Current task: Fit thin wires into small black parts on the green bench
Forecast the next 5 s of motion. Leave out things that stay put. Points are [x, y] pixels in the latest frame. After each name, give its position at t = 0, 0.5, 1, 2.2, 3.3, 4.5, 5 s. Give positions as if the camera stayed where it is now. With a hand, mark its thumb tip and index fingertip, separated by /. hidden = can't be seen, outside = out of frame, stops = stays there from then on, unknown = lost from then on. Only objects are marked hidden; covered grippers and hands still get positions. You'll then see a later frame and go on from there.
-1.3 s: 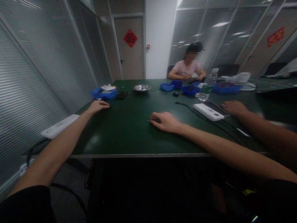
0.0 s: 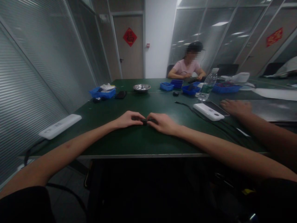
small black part: [144, 122] [141, 119] [102, 105] hidden hidden hidden hidden
small black part: hidden hidden hidden [100, 105] [142, 121] [145, 122] [131, 111]
left hand: [143, 125]/[147, 120] [139, 119]/[140, 118] [104, 105]/[103, 105] [101, 106]/[99, 105] [142, 122]/[144, 120] [143, 123]/[145, 121] [129, 111]/[130, 110]

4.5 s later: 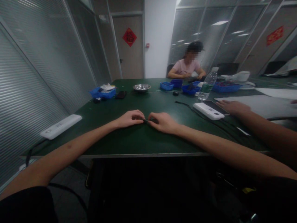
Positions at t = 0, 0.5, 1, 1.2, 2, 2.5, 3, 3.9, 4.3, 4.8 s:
small black part: [145, 121] [131, 111] [101, 106] [101, 105] hidden hidden hidden hidden hidden hidden
small black part: hidden hidden hidden hidden [102, 105] [123, 109] [143, 122] [145, 123] [144, 122] [127, 110]
left hand: [143, 123]/[145, 121] [130, 111]/[130, 110] [101, 106]/[101, 105] [102, 106]/[101, 104] [102, 106]/[102, 105] [122, 110]/[123, 109] [141, 122]/[143, 120] [143, 124]/[145, 122] [142, 123]/[145, 122] [126, 111]/[128, 109]

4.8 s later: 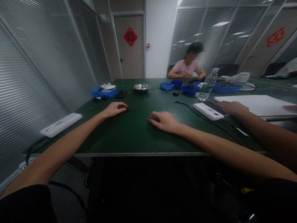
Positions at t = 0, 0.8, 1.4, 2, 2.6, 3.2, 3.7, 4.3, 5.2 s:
small black part: [127, 110] [106, 104] hidden hidden hidden hidden hidden hidden hidden
small black part: hidden hidden [110, 106] [142, 120] [142, 121] [144, 123] stops
left hand: [126, 110]/[127, 108] [106, 107]/[106, 104] [110, 107]/[110, 105] [142, 124]/[144, 119] [142, 124]/[144, 120] [142, 125]/[146, 121] stops

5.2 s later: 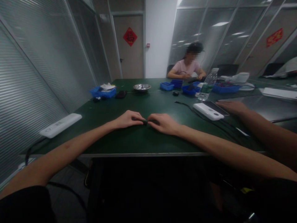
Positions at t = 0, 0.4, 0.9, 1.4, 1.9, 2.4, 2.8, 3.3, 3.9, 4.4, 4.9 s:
small black part: [145, 123] [145, 123] [144, 123] [144, 123] [146, 123] [146, 123] [141, 117] [106, 104] [103, 105] hidden hidden
left hand: [142, 124]/[146, 122] [142, 125]/[146, 121] [142, 125]/[144, 122] [143, 125]/[145, 121] [144, 125]/[145, 120] [143, 124]/[146, 121] [139, 118]/[140, 116] [106, 105]/[105, 104] [104, 104]/[102, 105] [102, 105]/[100, 104] [102, 105]/[101, 104]

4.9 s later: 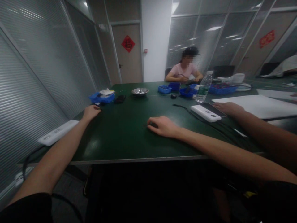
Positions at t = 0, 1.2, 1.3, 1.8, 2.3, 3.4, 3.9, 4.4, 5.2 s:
small black part: hidden [101, 110] [101, 110] [102, 110] [125, 113] [142, 126] [141, 124] [123, 113] [101, 108]
left hand: [101, 111]/[100, 109] [102, 110]/[100, 110] [102, 110]/[100, 110] [102, 110]/[101, 110] [123, 115]/[125, 112] [140, 127]/[141, 125] [140, 125]/[142, 121] [122, 114]/[124, 111] [100, 110]/[102, 110]

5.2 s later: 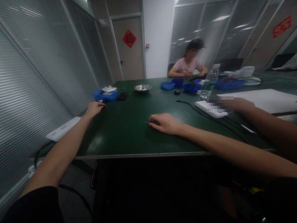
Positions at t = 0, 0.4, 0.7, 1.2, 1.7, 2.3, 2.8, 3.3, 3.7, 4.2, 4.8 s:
small black part: hidden hidden [103, 108] [114, 108] [142, 122] [144, 122] [145, 122] [145, 122] [145, 122] [142, 119] [104, 108]
left hand: [104, 107]/[106, 107] [103, 108]/[103, 106] [103, 108]/[103, 107] [114, 109]/[115, 107] [140, 122]/[143, 119] [142, 124]/[145, 121] [142, 124]/[146, 121] [142, 124]/[146, 120] [142, 125]/[146, 120] [139, 120]/[141, 117] [104, 109]/[104, 108]

